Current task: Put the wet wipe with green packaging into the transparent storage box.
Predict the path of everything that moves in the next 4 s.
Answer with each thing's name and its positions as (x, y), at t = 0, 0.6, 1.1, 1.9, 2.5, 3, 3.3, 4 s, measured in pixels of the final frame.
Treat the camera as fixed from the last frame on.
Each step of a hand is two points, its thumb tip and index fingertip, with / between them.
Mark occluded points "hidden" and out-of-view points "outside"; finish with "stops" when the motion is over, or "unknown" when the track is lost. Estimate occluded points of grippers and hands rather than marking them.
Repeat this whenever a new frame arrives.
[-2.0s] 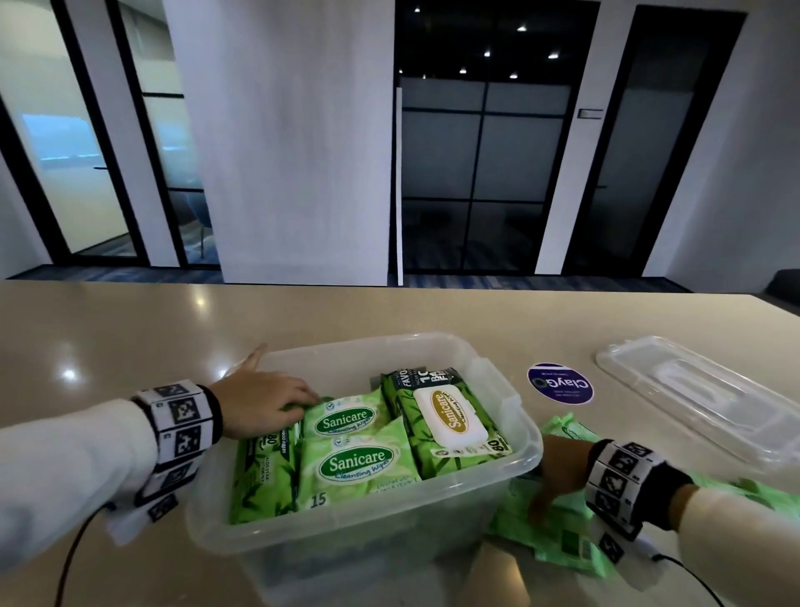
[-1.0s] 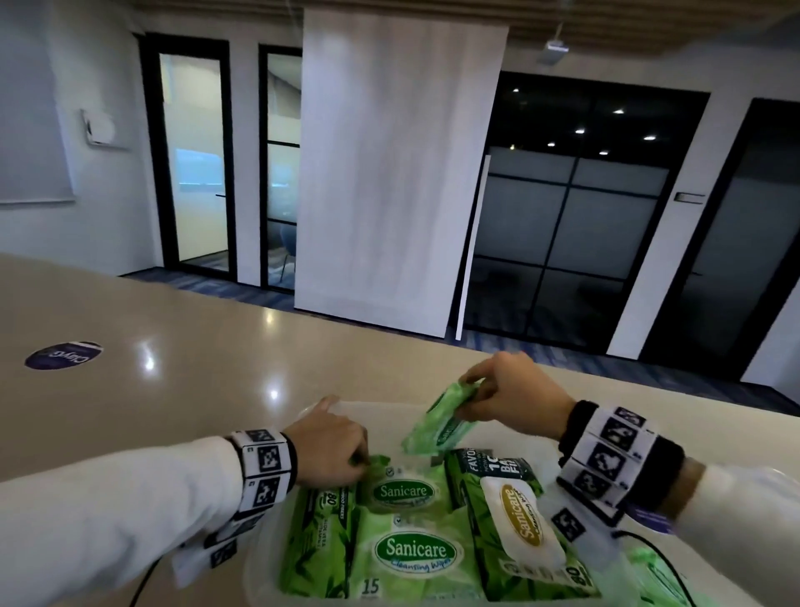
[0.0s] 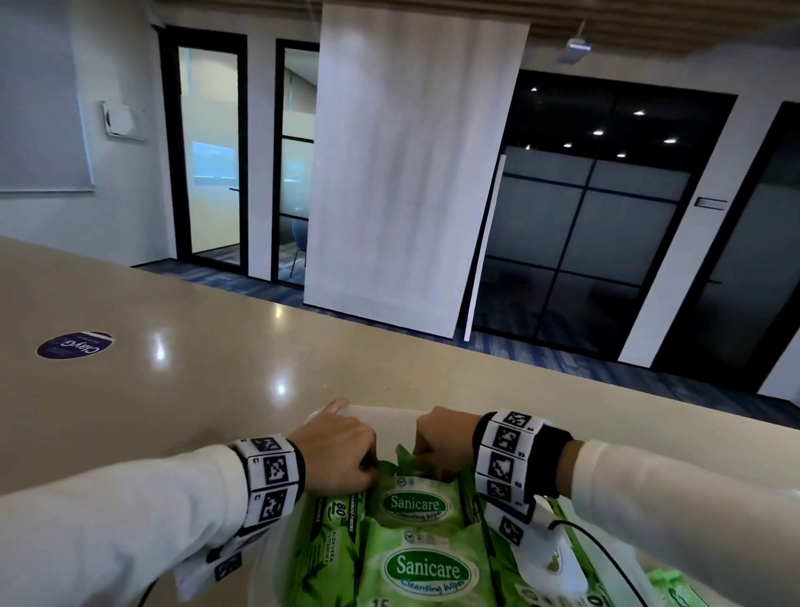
small green Sanicare wipe pack: outside outside outside outside outside outside outside (570, 456)
left hand: (374, 467)/(358, 470) (375, 467)/(357, 475) (373, 466)/(368, 470) (380, 479)/(394, 466) (375, 505)/(393, 460) (385, 507)/(407, 470) (386, 508)/(404, 470) (391, 510)/(407, 466)
right hand: (414, 458)/(436, 461) (446, 462)/(457, 459) (429, 470)/(424, 461) (420, 490)/(416, 474) (634, 495)/(608, 481) outside outside/(664, 598) (622, 494)/(564, 420)

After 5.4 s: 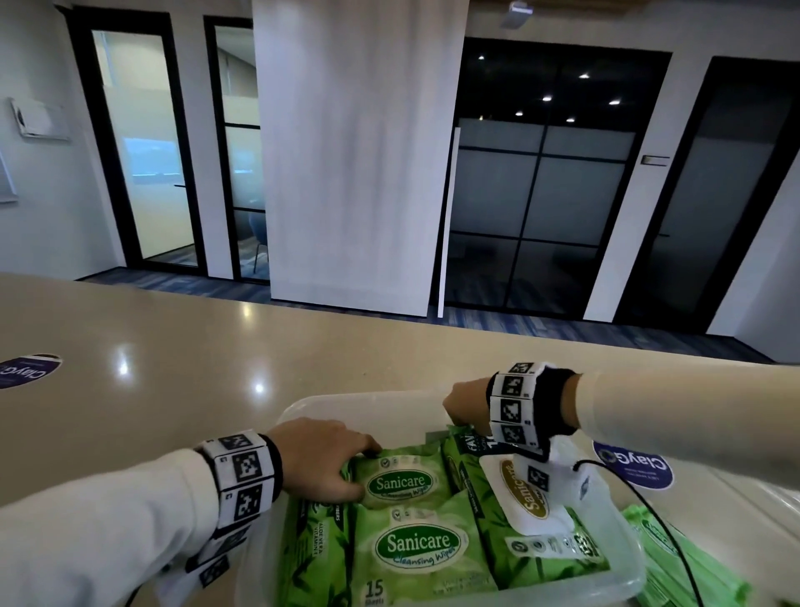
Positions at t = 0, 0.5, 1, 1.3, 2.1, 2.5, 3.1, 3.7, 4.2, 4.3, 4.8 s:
small green Sanicare wipe pack: (684, 563) (684, 563) (684, 563) (684, 563) (684, 563) (684, 563) (671, 577) (660, 589) (660, 439) (640, 399) (513, 524)
right hand: (482, 419)/(482, 419) (469, 449)/(480, 435) (461, 447)/(473, 444) (439, 442)/(459, 447) (526, 419)/(501, 407) (619, 497)/(619, 471) unknown

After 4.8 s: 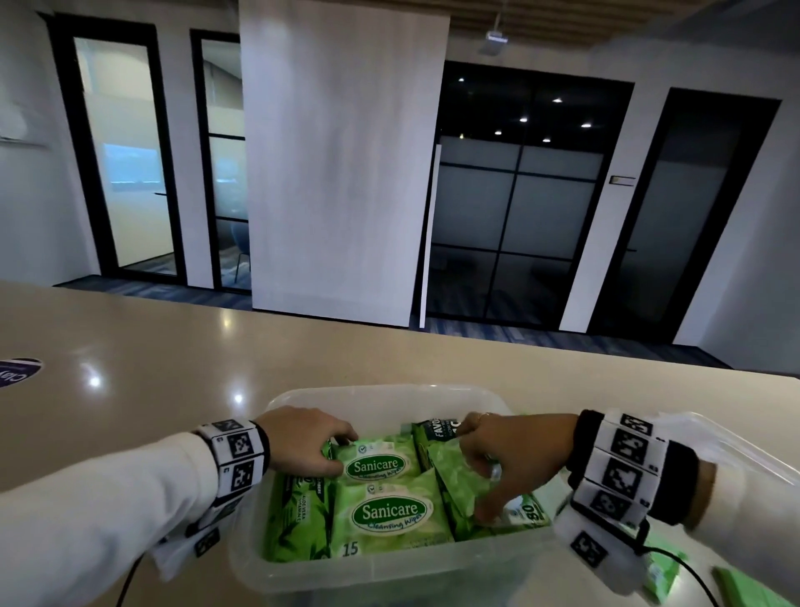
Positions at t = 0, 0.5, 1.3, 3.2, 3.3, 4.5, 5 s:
small green Sanicare wipe pack: (469, 479) (492, 472) (424, 409) (378, 451) (378, 451) (385, 451) (385, 451)
left hand: (349, 467)/(364, 433) (349, 465)/(364, 432) (343, 426)/(353, 422) (363, 467)/(393, 430) (358, 471)/(389, 432) unknown
right hand: (481, 520)/(496, 480) (493, 484)/(464, 434) (406, 386)/(424, 379) (548, 410)/(540, 398) (593, 465)/(594, 448) unknown

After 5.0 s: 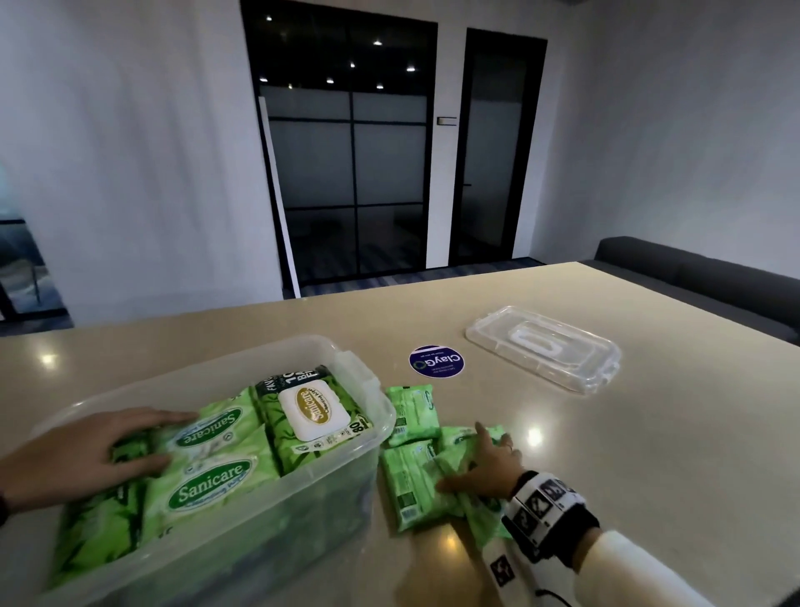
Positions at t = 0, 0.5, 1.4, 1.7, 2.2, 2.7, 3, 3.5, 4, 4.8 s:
small green Sanicare wipe pack: hidden (458, 466) (53, 276) (30, 333) (39, 376) (71, 380) (86, 377) (79, 374) (79, 375) (64, 390)

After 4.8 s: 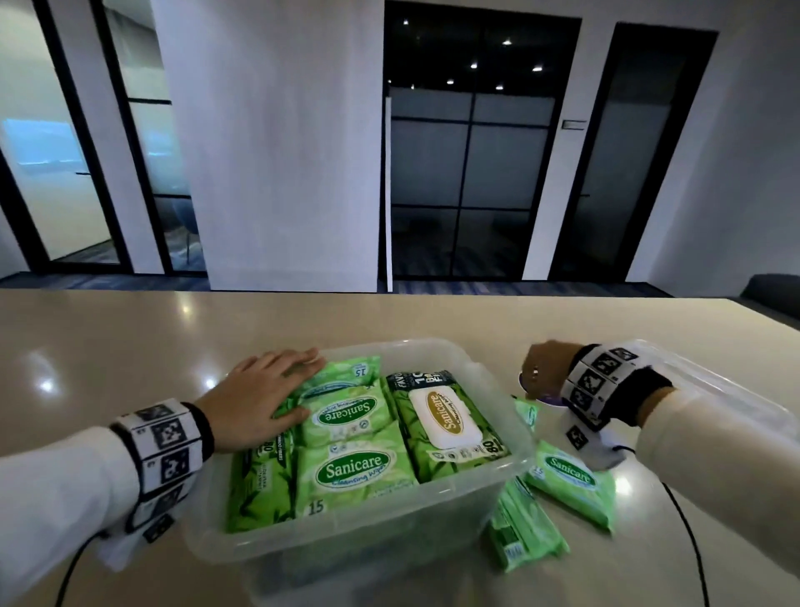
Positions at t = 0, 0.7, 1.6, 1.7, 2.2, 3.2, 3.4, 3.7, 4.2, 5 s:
small green Sanicare wipe pack: (338, 378) (336, 372) (323, 367) (317, 368) (322, 368) (340, 363) (347, 361) (345, 358) (345, 372) (346, 365)
small green Sanicare wipe pack: (571, 481) (573, 389) (412, 334) (408, 336) (397, 354) (379, 353) (383, 352) (379, 350) (385, 358) (388, 354)
left hand: (313, 411)/(328, 354) (307, 389)/(325, 362) (296, 373)/(300, 365) (285, 376)/(296, 367) (303, 383)/(297, 387) (319, 395)/(347, 357) (325, 402)/(352, 361) (329, 404)/(358, 367) stops
right hand: (520, 392)/(529, 386) (566, 391)/(569, 372) (427, 342)/(418, 330) (425, 343)/(414, 335) (418, 375)/(400, 363) (393, 403)/(381, 343) (392, 401)/(379, 347) (400, 405)/(379, 352) (390, 401)/(366, 349) (372, 379)/(363, 350)

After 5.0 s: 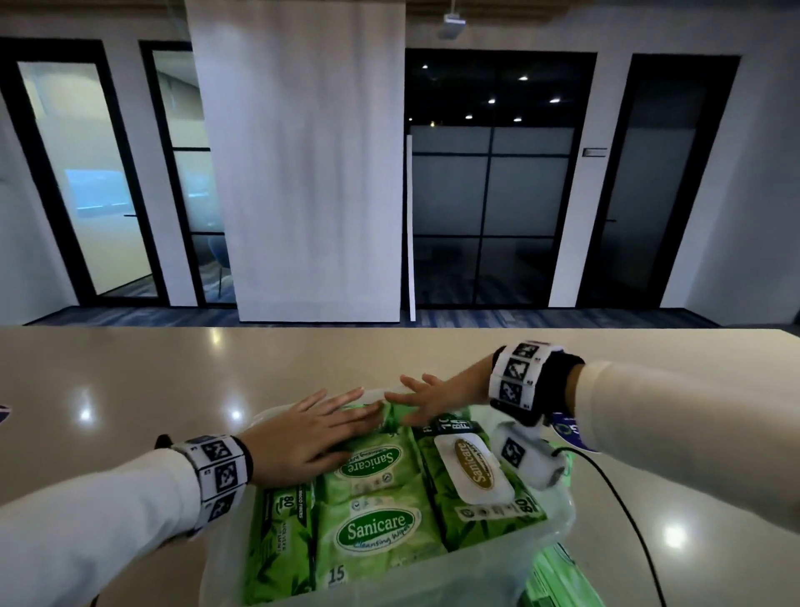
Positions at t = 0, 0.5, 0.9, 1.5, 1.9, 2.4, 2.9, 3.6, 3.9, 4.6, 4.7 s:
small green Sanicare wipe pack: hidden (563, 469) (570, 469) (582, 468) (589, 467) (586, 382) (410, 400) (371, 453) (363, 455) stops
small green Sanicare wipe pack: (369, 419) (368, 428) (368, 419) (358, 427) (353, 428) (359, 428) (339, 428) (351, 415) stops
small green Sanicare wipe pack: (412, 414) (439, 413) (439, 413) (439, 413) (439, 413) (439, 413) (439, 413) hidden hidden hidden hidden
left hand: (355, 451)/(384, 416) (353, 457)/(373, 400) (357, 452)/(376, 398) (356, 454)/(374, 403) (351, 454)/(370, 403) (355, 449)/(372, 406) (322, 407)/(339, 409) (348, 431)/(355, 406) (345, 438)/(357, 428) (358, 458)/(371, 406) (356, 468)/(374, 410)
right hand: (396, 426)/(386, 393) (569, 445)/(525, 417) unknown

